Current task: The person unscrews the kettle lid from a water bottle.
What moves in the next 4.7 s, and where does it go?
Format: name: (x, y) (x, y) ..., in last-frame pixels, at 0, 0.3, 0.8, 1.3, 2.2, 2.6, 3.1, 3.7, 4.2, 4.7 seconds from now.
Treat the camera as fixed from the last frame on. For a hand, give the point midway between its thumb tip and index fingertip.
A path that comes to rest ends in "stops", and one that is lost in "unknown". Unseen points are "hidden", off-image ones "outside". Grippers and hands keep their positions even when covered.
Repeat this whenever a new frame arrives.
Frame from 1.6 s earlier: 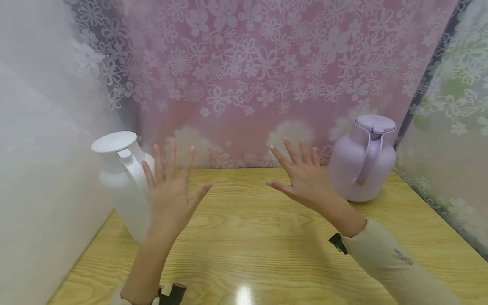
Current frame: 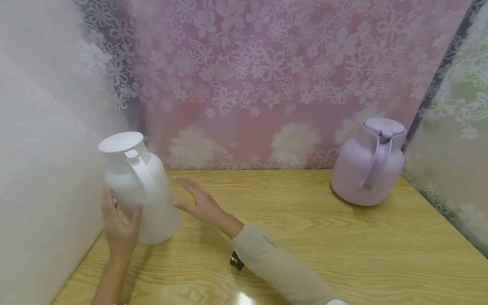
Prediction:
white thermos kettle: (144, 195) (142, 194) (141, 193) (139, 192) (159, 188) (171, 188) (182, 190) (197, 193) (211, 193) (218, 194)
white kettle lid: (121, 142) (121, 142) (121, 142) (122, 142) (144, 135) (156, 135) (169, 136) (185, 137) (201, 139) (211, 140)
left hand: (131, 197) (133, 203) (137, 203) (137, 203) (156, 200) (165, 200) (175, 202) (189, 203) (201, 202) (208, 203)
right hand: (181, 190) (173, 193) (172, 193) (173, 193) (194, 192) (204, 194) (215, 198) (227, 201) (238, 204) (245, 206)

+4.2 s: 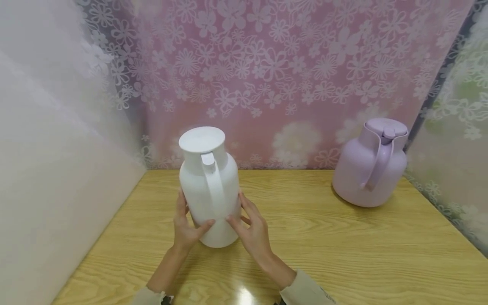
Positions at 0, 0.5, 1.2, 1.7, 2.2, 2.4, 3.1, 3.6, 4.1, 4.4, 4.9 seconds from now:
white thermos kettle: (211, 195) (218, 196) (231, 198) (235, 199) stops
white kettle lid: (202, 140) (212, 141) (228, 142) stops
left hand: (203, 202) (209, 203) (223, 203) (226, 203) (226, 203) (226, 204) (225, 205) (225, 204) (225, 204) (223, 202) (207, 179)
right hand: (239, 204) (245, 206) (257, 208) (260, 207) (260, 209) (260, 208) (261, 206) (262, 191) (236, 197) stops

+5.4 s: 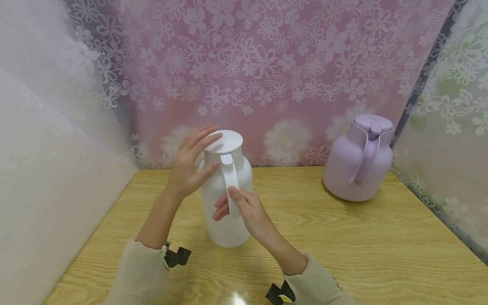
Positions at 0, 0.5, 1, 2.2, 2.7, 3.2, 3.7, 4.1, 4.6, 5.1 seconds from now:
left hand: (225, 149) (234, 151) (234, 152) (239, 151) (242, 149) (247, 149) (250, 146) (239, 144) (228, 143) (228, 143)

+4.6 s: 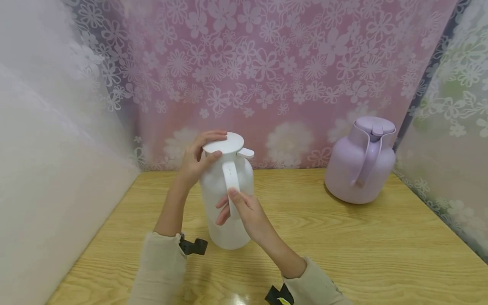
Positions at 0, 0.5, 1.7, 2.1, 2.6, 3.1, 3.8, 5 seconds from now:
left hand: (229, 145) (228, 145) (233, 145) (236, 146) (239, 145) (227, 142) (223, 145) (233, 147)

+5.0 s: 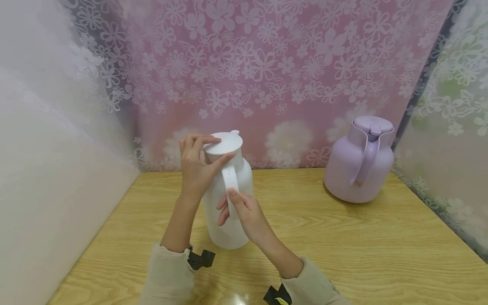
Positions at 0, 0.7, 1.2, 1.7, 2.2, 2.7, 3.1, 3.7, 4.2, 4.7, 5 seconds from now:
left hand: (231, 147) (220, 147) (228, 148) (237, 148) (227, 146) (222, 148) (226, 147) (234, 149) (234, 148) (218, 148) (223, 150)

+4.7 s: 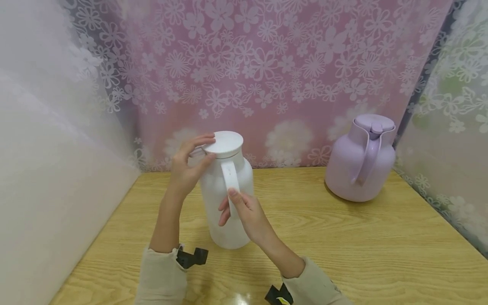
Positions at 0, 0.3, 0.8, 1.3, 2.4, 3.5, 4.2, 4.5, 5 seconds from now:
white kettle lid: (223, 142) (223, 142) (222, 142) (222, 143) (223, 142) (223, 142) (223, 142) (222, 142) (215, 133)
left hand: (219, 148) (224, 150) (232, 149) (231, 150) (227, 149) (243, 145) (226, 142) (226, 141) (219, 132)

